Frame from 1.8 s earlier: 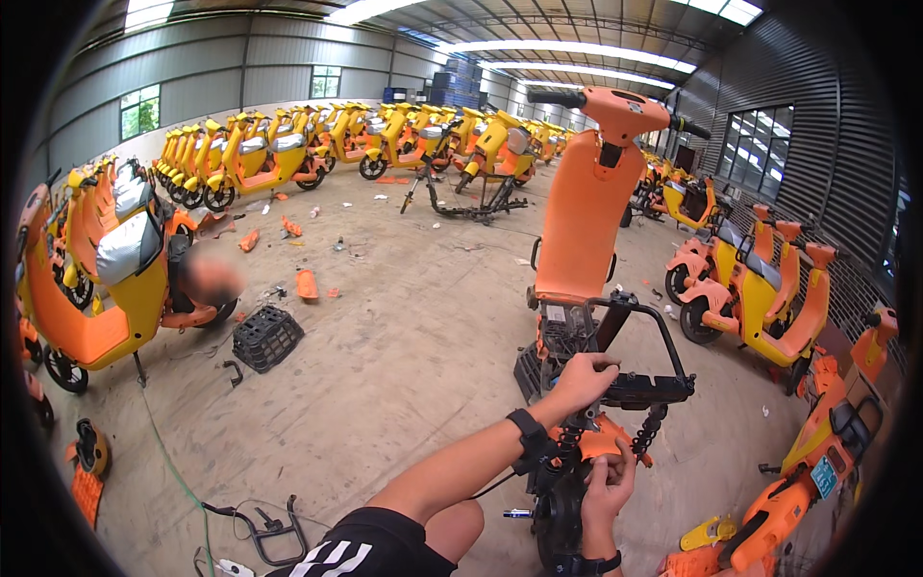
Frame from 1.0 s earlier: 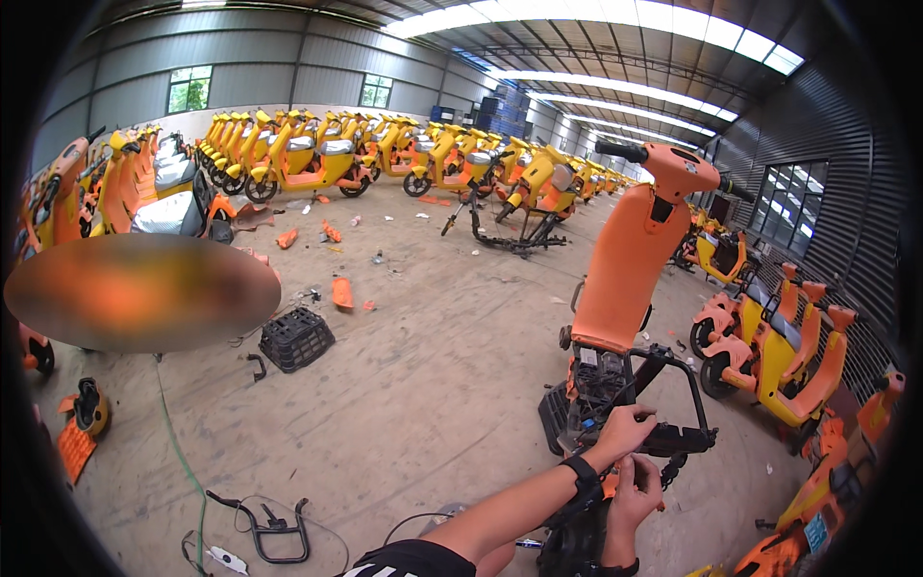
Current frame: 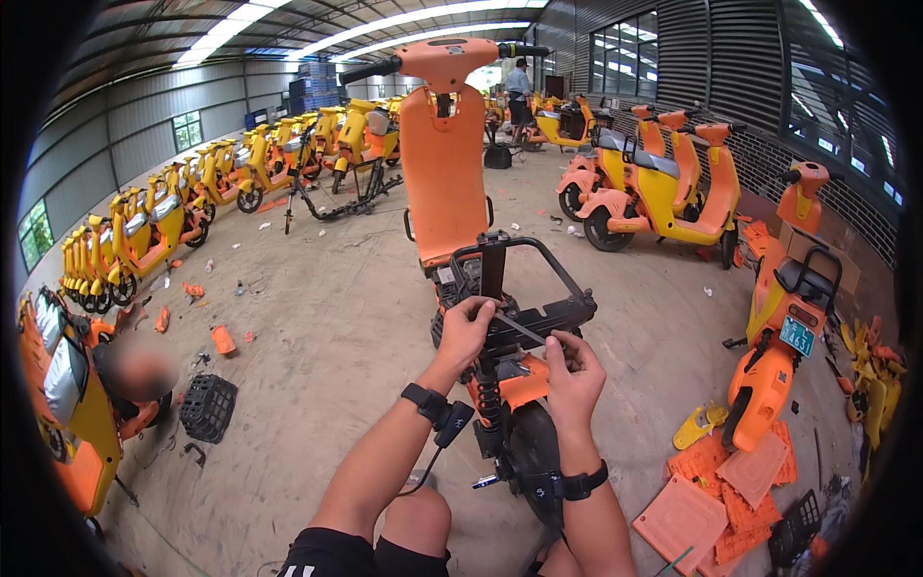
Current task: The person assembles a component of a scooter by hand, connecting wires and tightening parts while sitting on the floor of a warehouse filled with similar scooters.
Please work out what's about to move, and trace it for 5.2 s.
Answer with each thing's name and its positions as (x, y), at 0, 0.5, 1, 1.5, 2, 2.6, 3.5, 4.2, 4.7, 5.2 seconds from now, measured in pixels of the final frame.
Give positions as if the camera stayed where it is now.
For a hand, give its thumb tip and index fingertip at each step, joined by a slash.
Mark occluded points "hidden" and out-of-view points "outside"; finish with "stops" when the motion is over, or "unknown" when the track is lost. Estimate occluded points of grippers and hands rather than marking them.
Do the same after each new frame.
metal ring wrench: (519, 327) (519, 326) (523, 312) (489, 284) (493, 275) (493, 279) (484, 277) stops
left hand: (491, 302)/(497, 304) (488, 314)/(493, 309) (494, 313)/(491, 309) (492, 304)/(480, 315) (492, 308)/(493, 290) (482, 305)/(485, 282) (479, 306)/(481, 289) (480, 308)/(485, 295) (478, 308)/(490, 294) (478, 315)/(491, 300)
right hand: (551, 341)/(552, 334) (553, 335)/(558, 327) (543, 343)/(561, 316) (512, 349)/(522, 324) (524, 348)/(533, 327) (529, 347)/(535, 331) (535, 350)/(533, 341) (536, 354)/(531, 348) (534, 356)/(531, 349) unknown

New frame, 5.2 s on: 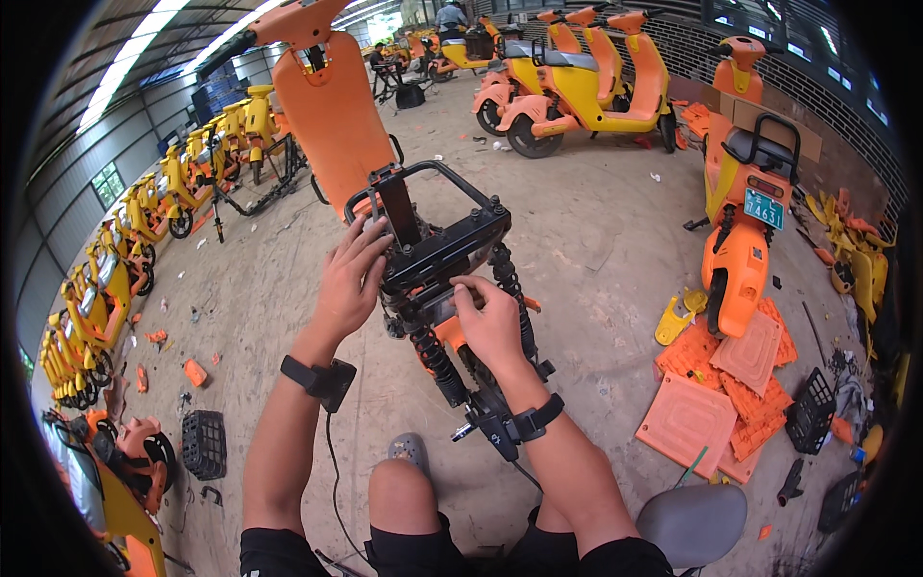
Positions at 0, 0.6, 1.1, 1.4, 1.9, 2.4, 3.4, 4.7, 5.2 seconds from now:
metal ring wrench: (375, 213) (335, 246) (319, 274) (316, 291) (315, 300) (327, 292) (352, 275) (393, 292) (441, 259)
left hand: (381, 261)/(390, 241) (382, 266)/(385, 249) (384, 264)/(382, 255) (381, 266)/(379, 253) (379, 267)/(372, 256) (363, 276)/(372, 255) (345, 291)/(347, 284) (429, 458)/(449, 455) (439, 356)/(451, 350)

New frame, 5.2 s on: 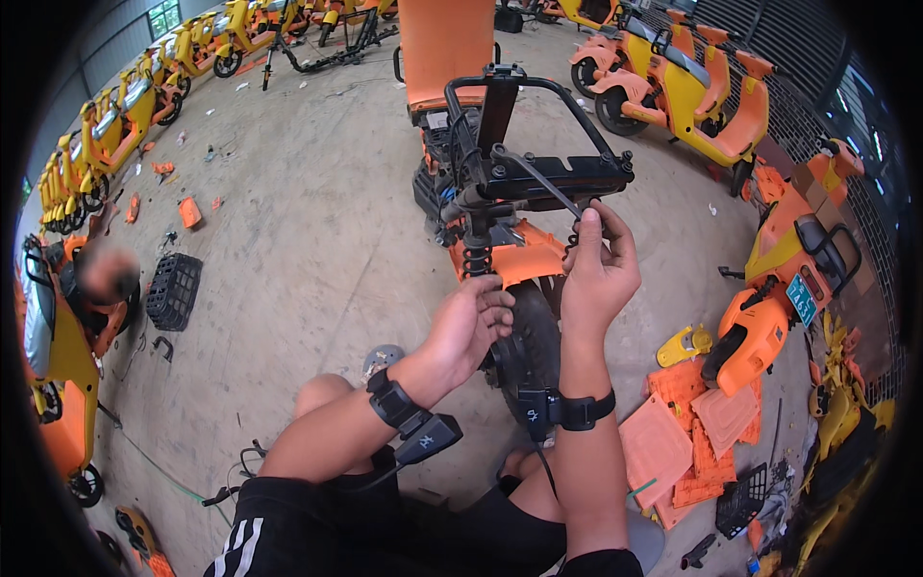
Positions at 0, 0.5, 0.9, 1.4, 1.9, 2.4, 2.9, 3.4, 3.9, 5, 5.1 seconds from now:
metal ring wrench: (548, 186) (560, 189) (570, 189) (551, 194) (585, 185) (589, 277) (495, 303) (485, 312) (485, 314) (505, 307) (507, 307)
left hand: (485, 286)/(499, 285) (485, 256)/(493, 249) (499, 248)/(505, 237) (494, 162)/(495, 138) (499, 154)/(507, 149) (504, 162)/(502, 147) (500, 160)/(501, 148) (500, 161)/(499, 149) (502, 158)/(495, 146) (505, 151)/(498, 138) (506, 152)/(500, 141)
right hand: (590, 213)/(590, 208) (591, 203)/(583, 200) (599, 195)/(589, 194) (576, 189)/(567, 191) (612, 191)/(599, 187) (651, 250)/(607, 265) (478, 290)/(482, 311) (473, 309)/(475, 310) (485, 323)/(475, 309) (489, 296)/(490, 312) (491, 296)/(491, 312)

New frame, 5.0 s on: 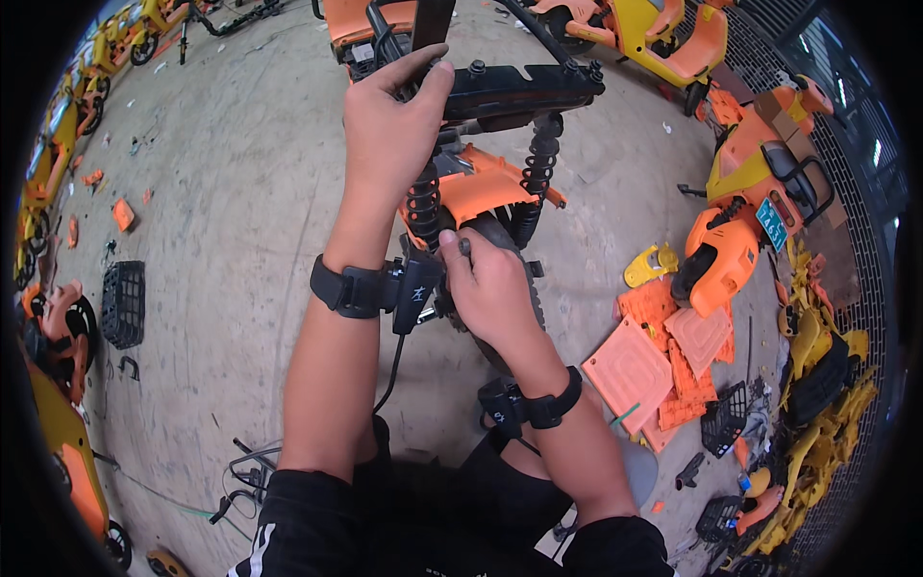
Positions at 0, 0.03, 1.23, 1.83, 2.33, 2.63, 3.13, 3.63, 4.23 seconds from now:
metal ring wrench: (464, 247) (466, 247) (508, 248) (505, 250) (490, 264) (484, 271) (477, 266) hidden hidden
right hand: (444, 237)/(447, 254) (446, 237)/(448, 255) (527, 229)/(533, 239) (527, 242)/(533, 245) (475, 272)/(489, 267) (482, 282)/(485, 273) (478, 274)/(478, 267) (465, 309)/(464, 305) (476, 322)/(479, 313)

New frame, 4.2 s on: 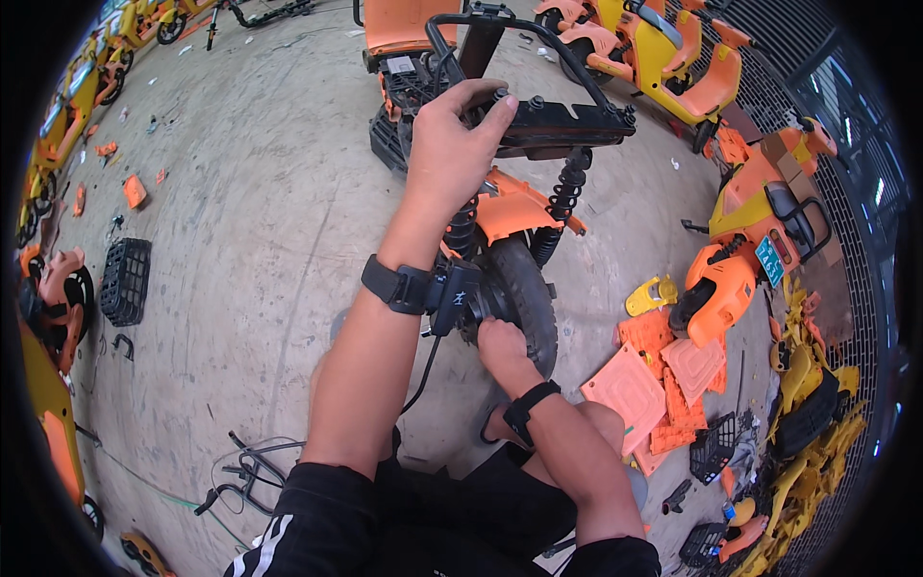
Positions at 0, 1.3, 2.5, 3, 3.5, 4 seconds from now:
left hand: (512, 102)/(503, 91) (515, 112)/(510, 98) (497, 205)/(465, 136) (496, 215)/(464, 145) (490, 212)/(467, 149) (481, 206)/(463, 158)
right hand: (487, 337)/(490, 329) (555, 209)/(544, 203) (500, 99)/(511, 90) (513, 106)/(511, 96) stops

